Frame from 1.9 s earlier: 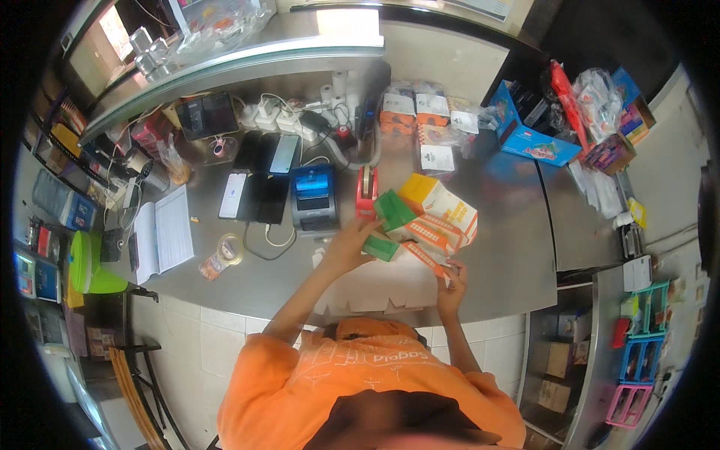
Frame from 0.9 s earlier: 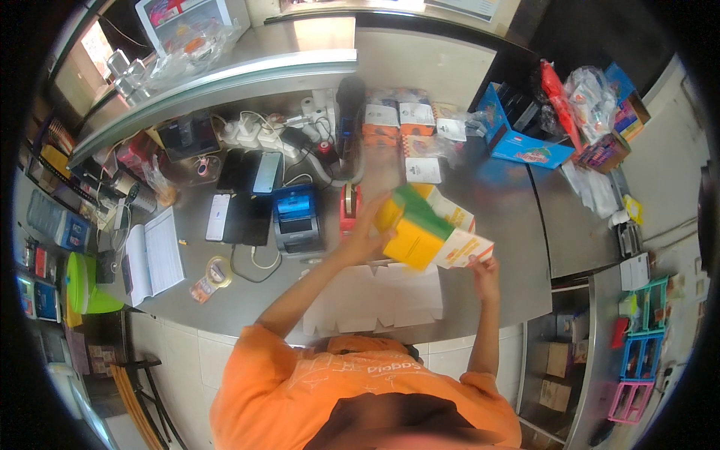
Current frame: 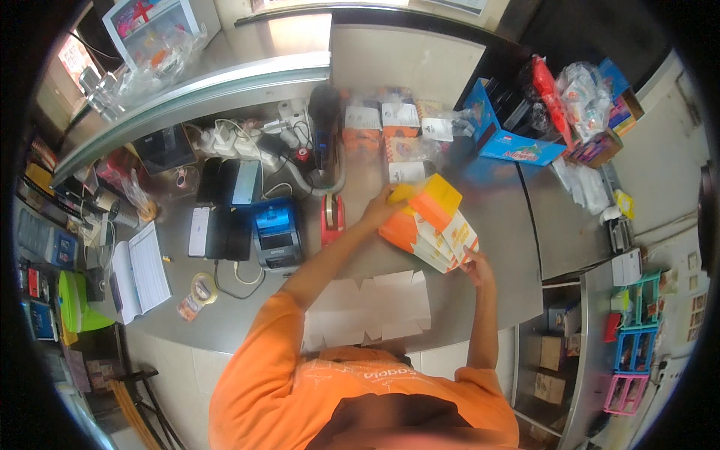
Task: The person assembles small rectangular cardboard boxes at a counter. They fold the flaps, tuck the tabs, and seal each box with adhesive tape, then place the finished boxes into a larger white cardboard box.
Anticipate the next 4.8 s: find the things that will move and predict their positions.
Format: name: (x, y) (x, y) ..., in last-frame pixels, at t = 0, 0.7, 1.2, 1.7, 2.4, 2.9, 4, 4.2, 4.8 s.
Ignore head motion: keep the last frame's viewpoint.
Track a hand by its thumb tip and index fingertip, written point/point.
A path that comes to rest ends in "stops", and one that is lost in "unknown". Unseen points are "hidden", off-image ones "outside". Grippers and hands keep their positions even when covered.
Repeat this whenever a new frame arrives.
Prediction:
yellow, white and green printed carton: (441, 210) (437, 222) (433, 244) (428, 247) (410, 232) (385, 217) (300, 358) stops
stack of nested printed cartons: (426, 231) (425, 241) (429, 255) (425, 255) (405, 241) (386, 226) (360, 290) stops
yellow, white and green printed carton: (367, 307) (367, 307) (367, 307) (367, 307) (367, 307) (367, 307) (349, 323) (346, 332) (338, 339)
left hand: (406, 201)/(398, 188) (406, 237)/(382, 219) (398, 236)/(400, 219) (406, 240)/(394, 213) (405, 251)/(408, 231) (332, 283)/(338, 273) (321, 307)/(325, 295) (321, 310)/(311, 296) (314, 315)/(296, 298)
right hand: (466, 246)/(463, 242) (464, 249)/(467, 244) (469, 248)/(467, 242) (453, 252)/(463, 243) (427, 262)/(429, 232) (406, 242)/(412, 221) (337, 273)/(337, 269) (324, 289)/(326, 283) (316, 304)/(316, 301)

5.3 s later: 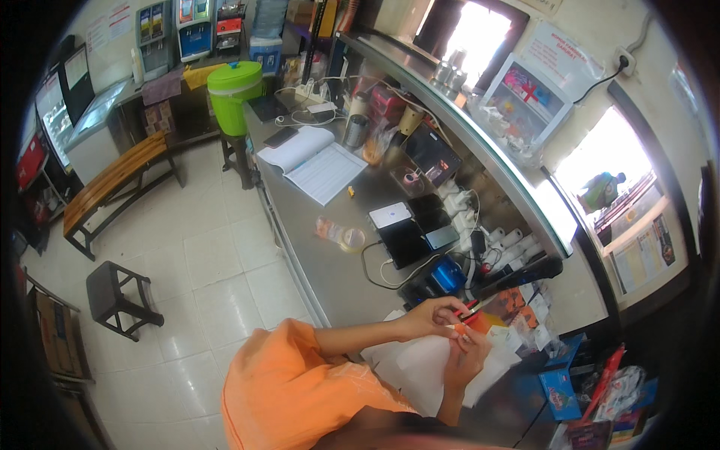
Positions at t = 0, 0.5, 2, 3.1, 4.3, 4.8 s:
yellow, white and green printed carton: (439, 365) (445, 350) (494, 345) (475, 332) (440, 305) (435, 320)
left hand: (456, 339)/(467, 318) (461, 318)/(471, 299) (463, 347)/(459, 335) (469, 326)/(482, 316) (464, 339)/(469, 312) (452, 350)/(462, 324)
right hand: (456, 339)/(464, 335) (480, 338)/(483, 330) (465, 344)/(472, 337) (453, 331)/(456, 331) (493, 343)/(496, 337) (492, 338)/(491, 332)

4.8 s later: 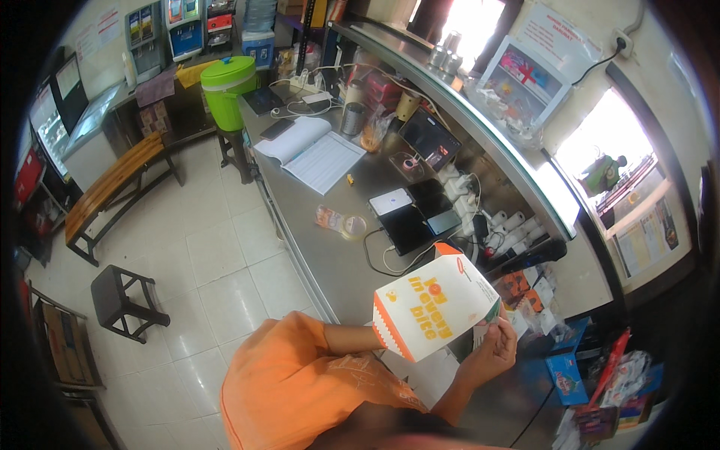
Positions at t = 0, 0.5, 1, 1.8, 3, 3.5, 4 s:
yellow, white and green printed carton: (439, 306) (438, 318) (438, 316) (475, 344) (519, 337) (516, 351) (487, 365)
left hand: (457, 337)/(467, 310) (463, 337)/(473, 313) (463, 338)/(472, 314) (460, 329)/(467, 313) (480, 316)/(484, 310) (480, 321)/(487, 311) (478, 348)/(488, 317)
right hand: (497, 324)/(496, 318) (487, 321)/(487, 328) (474, 315)/(495, 296) (510, 308)/(511, 294) (504, 326)/(504, 321) (493, 327)/(512, 325) (475, 347)/(490, 334)

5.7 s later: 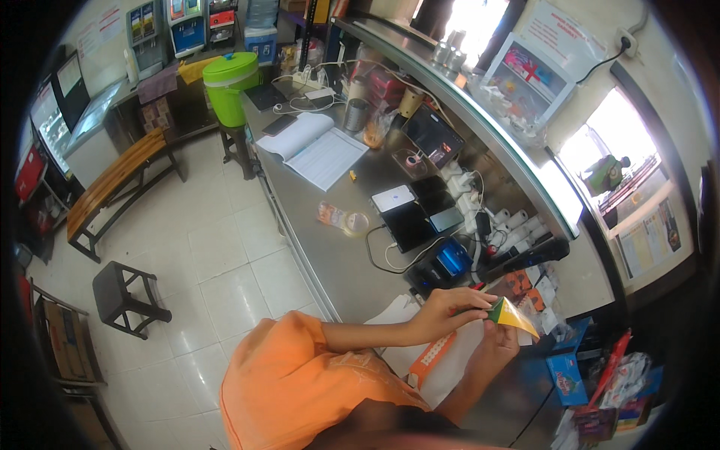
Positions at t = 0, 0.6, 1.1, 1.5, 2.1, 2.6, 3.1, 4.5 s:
yellow, white and green printed carton: (472, 337) (466, 337) (457, 318) (444, 348) (439, 353) (437, 358) (494, 309) (517, 327)
left hand: (481, 316)/(486, 309) (477, 319)/(477, 307) (455, 273)/(457, 263) (462, 307)/(470, 302) (462, 317)/(479, 312) (469, 317)/(486, 306) (461, 311)/(464, 302) (516, 302)/(531, 286)
right hand: (487, 323)/(496, 312) (481, 318)/(491, 310) (500, 326)/(509, 330) (480, 319)/(481, 311) (475, 318)/(478, 316) (479, 317)/(484, 304) (509, 316)/(518, 305) (509, 347)/(514, 347)

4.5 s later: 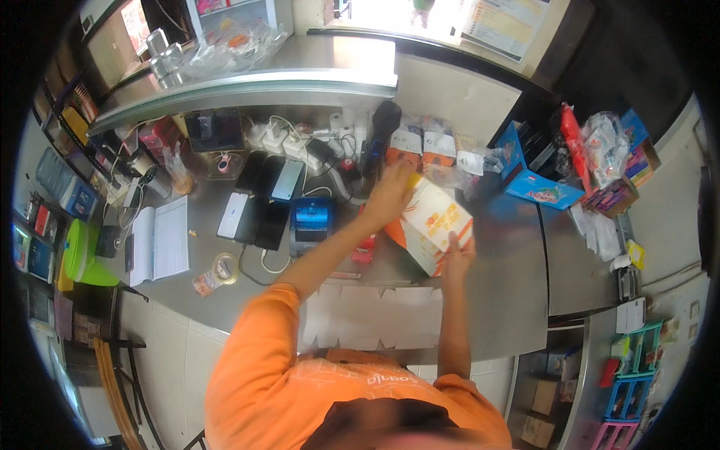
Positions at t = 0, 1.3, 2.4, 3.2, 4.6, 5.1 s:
stack of nested printed cartons: (419, 244) (425, 243) (375, 304) stops
yellow, white and green printed carton: (435, 217) (432, 236) (393, 264) stops
yellow, white and green printed carton: (374, 317) (374, 317) (374, 316) (369, 317) (354, 330) (320, 308)
left hand: (413, 195)/(413, 167) (420, 246)/(428, 219) (333, 316)/(325, 297) (327, 298)/(327, 286) (339, 304)/(328, 282) (298, 282)/(281, 270)
right hand: (451, 235)/(457, 229) (439, 281)/(445, 258) (356, 295)/(355, 283) (352, 288)/(351, 285) (346, 303)/(346, 296) (365, 284)/(366, 272)

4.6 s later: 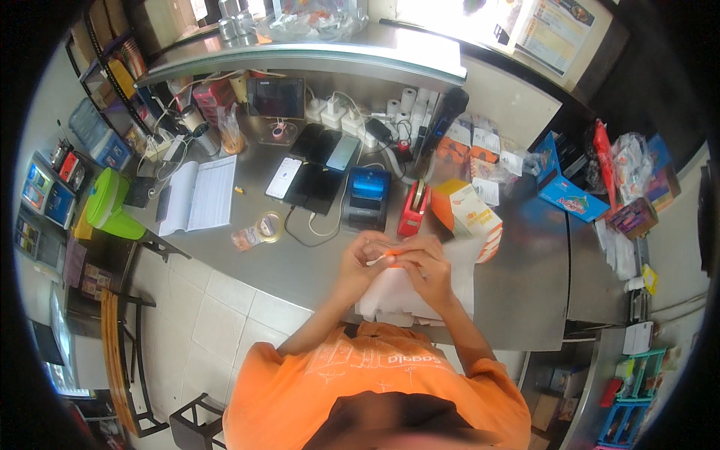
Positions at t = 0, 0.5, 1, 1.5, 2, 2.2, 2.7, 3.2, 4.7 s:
yellow, white and green printed carton: (411, 282) (387, 251) (410, 248) (444, 242) (433, 253) (437, 228) (402, 249) (329, 234) (331, 258)
left hand: (394, 261)/(386, 238) (364, 230)/(351, 216) (387, 251)/(389, 241) (396, 258)/(395, 246) (391, 256)/(384, 249) (404, 264)/(392, 248) (388, 253)/(379, 220) (269, 205)/(276, 218) (378, 251)/(373, 232)
right hand: (404, 258)/(407, 250) (427, 238)/(430, 227) (424, 236)/(428, 233) (407, 259)/(410, 247) (401, 263)/(409, 248) (406, 254)/(409, 244) (380, 261)/(388, 258) (395, 258)/(398, 248) (387, 252)/(396, 228)

